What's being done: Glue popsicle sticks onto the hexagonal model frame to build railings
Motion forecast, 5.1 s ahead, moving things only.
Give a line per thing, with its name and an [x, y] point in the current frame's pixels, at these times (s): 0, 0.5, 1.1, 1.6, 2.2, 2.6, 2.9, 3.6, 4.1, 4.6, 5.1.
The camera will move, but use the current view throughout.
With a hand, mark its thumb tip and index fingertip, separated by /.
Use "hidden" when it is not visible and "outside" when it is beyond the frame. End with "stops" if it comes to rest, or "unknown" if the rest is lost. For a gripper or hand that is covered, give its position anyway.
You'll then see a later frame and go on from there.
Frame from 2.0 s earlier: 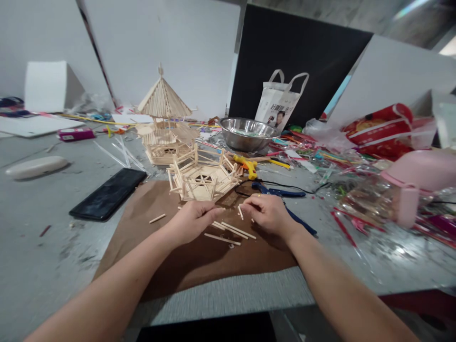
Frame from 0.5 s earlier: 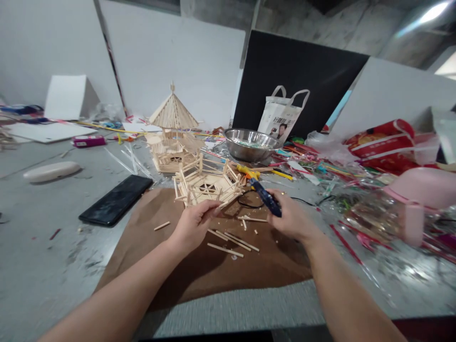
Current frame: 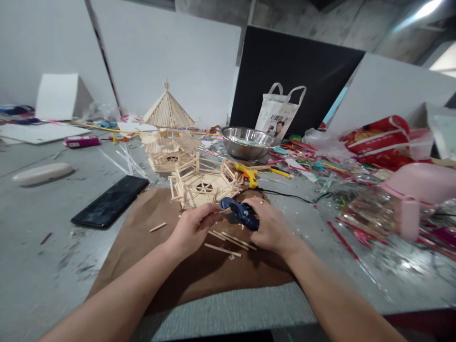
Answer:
dark blue cutting pliers: [240, 213] [240, 214] [240, 214] [240, 214] [240, 215] [240, 215] [240, 215] [240, 215] [240, 214] [250, 199] [269, 200]
thin wooden stick: [223, 212] [223, 213] [224, 213] [224, 212] [224, 214] [224, 214] [224, 214] [221, 215] [220, 214] [224, 212] [202, 193]
left hand: [218, 217]/[223, 214] [220, 217]/[224, 219] [219, 218]/[224, 222] [219, 218]/[227, 220] [219, 219]/[226, 221] [219, 220]/[226, 222] [220, 219]/[225, 224] [218, 219]/[224, 228] [219, 218]/[224, 228] [220, 215]/[226, 211] [207, 204]/[208, 203]
right hand: [251, 226]/[241, 204] [247, 226]/[240, 207] [247, 228]/[240, 207] [248, 228]/[240, 208] [248, 228]/[240, 208] [248, 228]/[239, 208] [247, 228]/[240, 208] [248, 227]/[242, 213] [248, 225]/[243, 215] [252, 210]/[254, 197] [258, 203]/[270, 195]

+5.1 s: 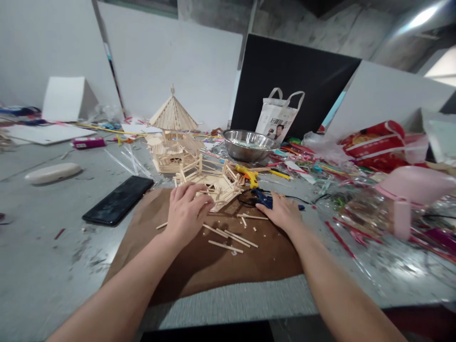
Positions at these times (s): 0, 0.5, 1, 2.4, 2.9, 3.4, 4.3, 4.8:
thin wooden stick: [207, 193] [214, 187] [206, 188] stops
left hand: [212, 203]/[212, 202] [212, 192]/[210, 192] [200, 191]/[198, 180] [197, 186]/[197, 187] stops
right hand: [259, 203]/[270, 196] [217, 195]/[216, 189] [216, 187]/[216, 187] [213, 187]/[213, 187] stops

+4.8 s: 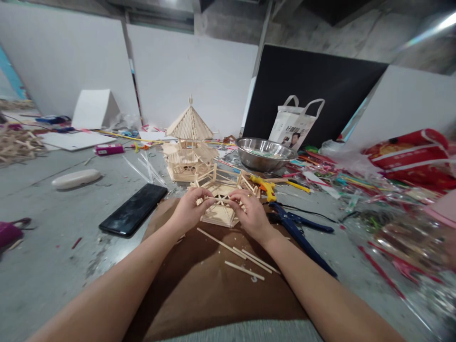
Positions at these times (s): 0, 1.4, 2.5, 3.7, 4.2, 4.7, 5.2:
thin wooden stick: [222, 199] [225, 201] [227, 199] [229, 247] [248, 258] [228, 213] [220, 197]
left hand: [213, 200]/[211, 200] [214, 199]/[212, 200] [191, 182]/[198, 185] [224, 226]/[223, 227] [216, 210]/[214, 213] [216, 209]/[218, 205] [211, 202]/[210, 189]
right hand: [230, 202]/[229, 202] [238, 205]/[234, 199] [234, 203]/[232, 202] [243, 245]/[242, 242] [265, 261]/[262, 263] [241, 219]/[237, 220] [228, 202]/[228, 201]

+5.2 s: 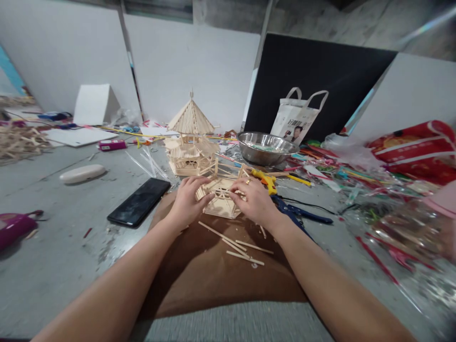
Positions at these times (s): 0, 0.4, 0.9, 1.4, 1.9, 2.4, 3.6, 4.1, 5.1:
thin wooden stick: [222, 190] [221, 191] [221, 191] [223, 191] [223, 191] [224, 191] [225, 195] [225, 196] [240, 207]
left hand: [214, 194]/[212, 182] [214, 195]/[213, 189] [214, 192]/[213, 190] [213, 191]/[212, 189] [213, 192]/[212, 189] [213, 192]/[213, 189] [213, 190]/[211, 188] [212, 190]/[211, 188] [240, 216]/[240, 214]
right hand: [230, 194]/[230, 193] [227, 194]/[226, 195] [227, 195]/[225, 195] [232, 198]/[231, 193] [232, 196]/[232, 195] [233, 194]/[232, 195] [239, 198]/[238, 192] [241, 197]/[239, 195] [250, 216]/[245, 214]

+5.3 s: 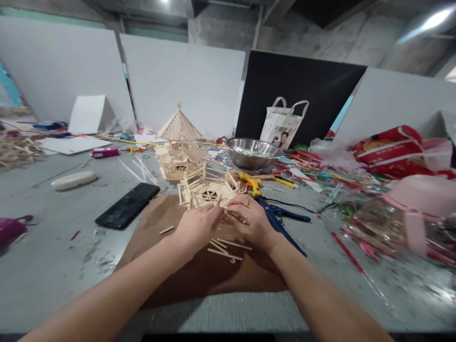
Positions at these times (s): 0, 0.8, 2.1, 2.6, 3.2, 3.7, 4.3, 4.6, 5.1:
dark blue cutting pliers: [276, 215] [278, 220] [228, 213] [227, 213] [226, 211] [226, 213] [225, 213] [225, 211] [226, 215]
thin wooden stick: [224, 209] [214, 209] stops
right hand: [230, 215]/[226, 213] [272, 226]/[272, 211] [236, 224]/[228, 204] [236, 225]/[228, 204] [235, 226]/[229, 207] [233, 227]/[226, 208] [234, 227]/[227, 210] [232, 226]/[227, 208] [235, 229]/[226, 209]

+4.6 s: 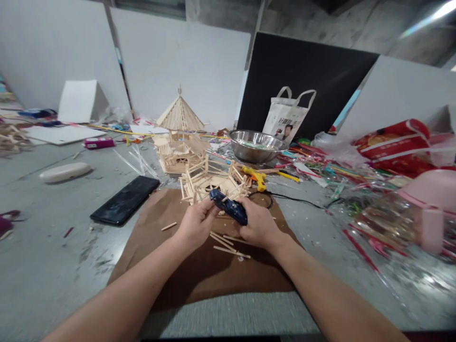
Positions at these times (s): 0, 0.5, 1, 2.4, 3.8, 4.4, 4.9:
left hand: [222, 206]/[226, 210] [229, 212]/[228, 223] [220, 205]/[223, 209] [224, 209]/[222, 220] [226, 209]/[228, 217] [221, 208]/[227, 207] [226, 211]/[233, 212]

